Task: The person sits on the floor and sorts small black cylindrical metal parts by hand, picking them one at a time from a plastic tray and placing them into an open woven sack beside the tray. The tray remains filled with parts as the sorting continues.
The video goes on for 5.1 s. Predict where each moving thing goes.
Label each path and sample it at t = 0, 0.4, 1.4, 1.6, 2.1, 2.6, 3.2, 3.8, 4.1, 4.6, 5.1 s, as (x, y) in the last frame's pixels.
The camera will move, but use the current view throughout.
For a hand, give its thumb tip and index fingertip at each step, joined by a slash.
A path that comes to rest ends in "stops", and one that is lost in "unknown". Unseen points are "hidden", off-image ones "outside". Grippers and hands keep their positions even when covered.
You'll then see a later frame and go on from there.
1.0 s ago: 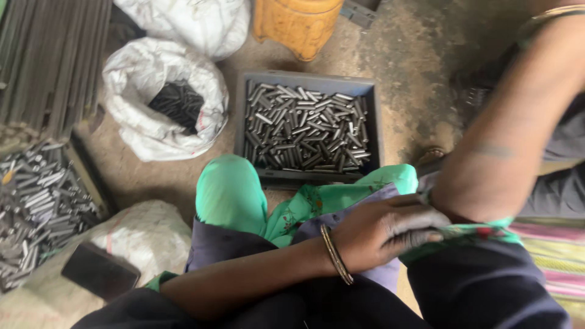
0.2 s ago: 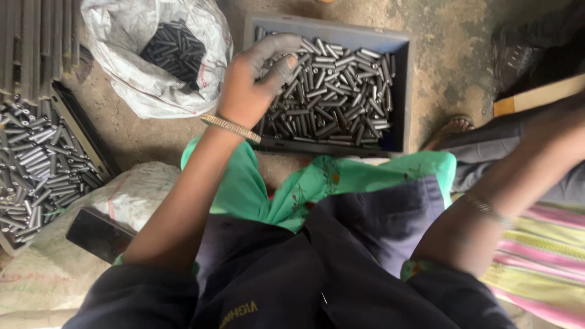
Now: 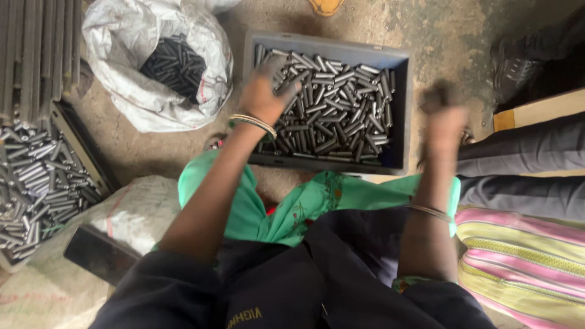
handful of metal cylinders: hidden hidden (343, 132) (348, 119) (317, 103) (272, 68) hidden hidden hidden hidden hidden
left hand: (301, 89)/(286, 59) (300, 155)/(297, 134) (299, 149)/(286, 134) (293, 133)/(285, 128) (325, 98)/(314, 75) (265, 44)/(233, 34) (293, 114)/(278, 83) (285, 107)/(269, 79) (289, 125)/(278, 97) (296, 135)/(293, 102) (294, 145)/(289, 114)
right hand: (428, 99)/(434, 92) (311, 168)/(319, 132) (352, 106)/(342, 112) (374, 100)/(345, 98) (331, 88)/(304, 88) (290, 71)/(293, 57) (289, 108)/(295, 76) (281, 137)/(284, 114) (301, 159)/(301, 138) (301, 156)/(329, 119) (283, 156)/(311, 130)

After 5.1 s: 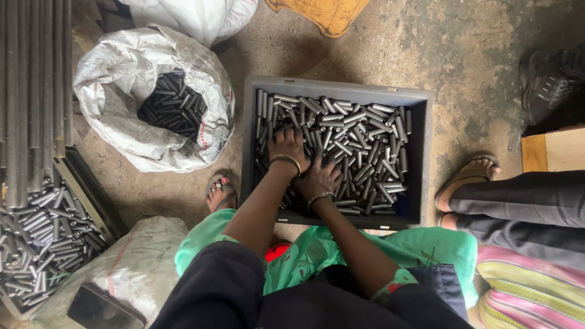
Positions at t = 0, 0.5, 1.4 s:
handful of metal cylinders: hidden (317, 156) (351, 153)
left hand: (303, 166)/(298, 134) (295, 154)/(292, 142) (285, 115)/(286, 118)
right hand: (292, 178)/(321, 149) (309, 166)/(328, 148) (374, 136)/(351, 124)

